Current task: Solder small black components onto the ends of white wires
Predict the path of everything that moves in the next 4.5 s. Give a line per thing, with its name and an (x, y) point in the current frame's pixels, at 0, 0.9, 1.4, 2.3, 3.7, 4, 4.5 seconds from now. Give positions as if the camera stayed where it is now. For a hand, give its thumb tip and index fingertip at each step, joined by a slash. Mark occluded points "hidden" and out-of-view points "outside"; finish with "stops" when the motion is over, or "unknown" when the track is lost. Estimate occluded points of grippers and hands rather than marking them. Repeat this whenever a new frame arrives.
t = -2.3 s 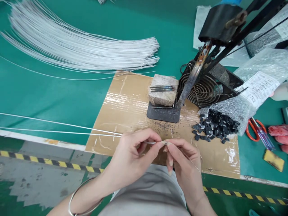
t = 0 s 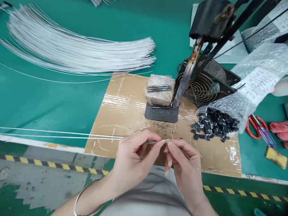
pair of white wires: (76, 136) (76, 136) (77, 137) (84, 112) (73, 129) stops
pair of white wires: hidden hidden hidden hidden (50, 65) (43, 74) (66, 109)
thin silver solder wire: (185, 155) (186, 155) (187, 160) (183, 184) (207, 155) (208, 157) (194, 162)
left hand: (160, 141)/(160, 148) (160, 142)/(161, 149) (161, 143)/(161, 149) (160, 138)/(162, 143) (112, 62)/(112, 64) (115, 72)/(117, 76) (135, 138)/(132, 148)
right hand: (169, 145)/(166, 146) (171, 145)/(168, 148) (171, 146)/(166, 145) (170, 173)/(153, 195) (217, 148)/(192, 153) (216, 151)/(192, 153) (165, 150)/(164, 147)

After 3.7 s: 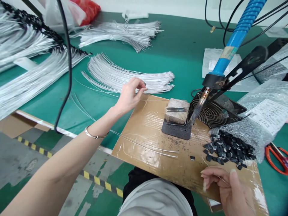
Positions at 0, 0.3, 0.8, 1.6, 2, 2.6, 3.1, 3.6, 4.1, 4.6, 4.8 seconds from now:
pair of white wires: (112, 91) (113, 98) (122, 119) (123, 123) (122, 123) (124, 126) stops
thin silver solder wire: (220, 178) (221, 179) (206, 178) (201, 171) (202, 173) (199, 171) stops
left hand: (145, 89)/(145, 90) (149, 97)/(149, 99) (158, 146)/(154, 154) (159, 150)/(154, 159) (173, 157)/(174, 165) (177, 154)/(174, 161) (175, 155)/(174, 164) (175, 156)/(175, 164) (174, 154)/(173, 162) (174, 153)/(175, 160) (174, 154)/(175, 160)
right hand: (230, 172)/(204, 173) (229, 174)/(205, 174) (180, 161)/(179, 160) (179, 158)/(180, 166) (181, 161)/(180, 166) (184, 160)/(180, 156) (183, 161)/(179, 160) (184, 160)/(181, 161) (185, 159)/(179, 159) stops

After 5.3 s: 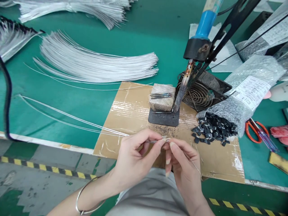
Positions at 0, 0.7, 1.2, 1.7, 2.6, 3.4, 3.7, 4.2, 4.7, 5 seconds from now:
pair of white wires: (91, 124) (92, 123) (92, 120) (92, 121) (83, 121) (93, 126) (91, 127) (80, 131) stops
thin silver solder wire: (185, 155) (186, 155) (190, 155) (188, 156) (223, 151) (218, 147) (217, 148) (214, 151) stops
left hand: (161, 141)/(162, 146) (161, 142)/(163, 147) (161, 144)/(162, 152) (161, 143)/(163, 148) (157, 133)/(160, 135) (158, 126)/(160, 127) (156, 128)/(159, 128) (130, 99)/(132, 98) (137, 77)/(138, 81) (133, 72)/(134, 75)
right hand: (172, 145)/(167, 142) (170, 144)/(167, 145) (172, 147)/(169, 152) (171, 145)/(168, 147) (236, 145)/(216, 140) (218, 148)/(211, 146) unknown

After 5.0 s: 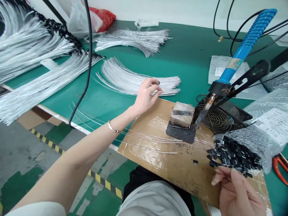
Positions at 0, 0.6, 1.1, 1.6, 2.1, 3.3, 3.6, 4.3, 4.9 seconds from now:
pair of white wires: (128, 94) (124, 101) (120, 102) (122, 128) (122, 127) (125, 128) stops
thin silver solder wire: (232, 177) (232, 181) (230, 178) (205, 184) (199, 179) (206, 179) (203, 179) (202, 178) (203, 176)
left hand: (161, 91)/(161, 93) (164, 97)/(162, 101) (160, 108)/(158, 113) (168, 152)/(162, 157) (167, 154)/(160, 162) (179, 159)/(177, 168) stops
right hand: (231, 172)/(224, 169) (230, 174)/(223, 171) (229, 173)/(223, 172) (193, 169)/(185, 172) (179, 159)/(178, 166) (193, 162)/(187, 165) (189, 163)/(182, 161) (187, 164)/(183, 161) (188, 163)/(183, 163)

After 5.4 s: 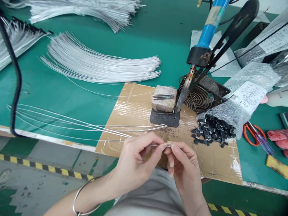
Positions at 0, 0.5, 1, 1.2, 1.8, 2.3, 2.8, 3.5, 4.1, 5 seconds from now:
pair of white wires: (89, 125) (87, 126) (86, 127) (86, 127) (86, 127) (85, 126) (84, 126) (84, 127) (87, 122) (84, 133)
thin silver solder wire: (188, 157) (187, 154) (187, 156) (187, 156) (186, 156) (188, 156) (190, 157) (187, 160) (214, 153) (209, 151)
left hand: (162, 145)/(163, 153) (163, 143)/(164, 150) (163, 144)/(163, 150) (164, 143)/(164, 149) (161, 142)/(163, 149) (163, 144)/(165, 151) (163, 144)/(164, 153) (163, 145)/(165, 151) (157, 134)/(163, 134) (134, 78)/(133, 81)
right hand: (173, 147)/(169, 148) (178, 144)/(169, 141) (174, 144)/(170, 143) (173, 144)/(169, 143) (172, 145)/(169, 143) (172, 146)/(169, 147) (173, 148)/(170, 149) (172, 148)/(169, 147) (220, 146)/(207, 144) (215, 147)/(204, 146)

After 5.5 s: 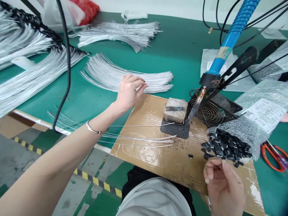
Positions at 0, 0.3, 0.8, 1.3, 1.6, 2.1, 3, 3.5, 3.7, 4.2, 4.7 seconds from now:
pair of white wires: (110, 90) (107, 95) (116, 129) (116, 133) (116, 133) (122, 131) (121, 135) stops
thin silver solder wire: (220, 168) (219, 165) (200, 178) (204, 175) (203, 177) (199, 175) (199, 172) stops
left hand: (147, 85)/(147, 88) (145, 93)/(144, 98) (159, 150)/(157, 160) (155, 155)/(141, 171) (158, 160)/(160, 161) (173, 156)/(170, 166) (176, 154)/(173, 162) (175, 155)/(171, 165) (176, 156)/(171, 167) (175, 154)/(172, 164) (175, 155)/(175, 164)
right hand: (224, 163)/(213, 162) (214, 163)/(206, 162) (176, 160)/(176, 162) (182, 164)/(183, 169) (181, 163)/(180, 169) (183, 158)/(180, 164) (183, 159)/(179, 156) (182, 159)/(179, 159) (182, 160)/(179, 160) (185, 160)/(179, 159) (185, 158)/(180, 159)

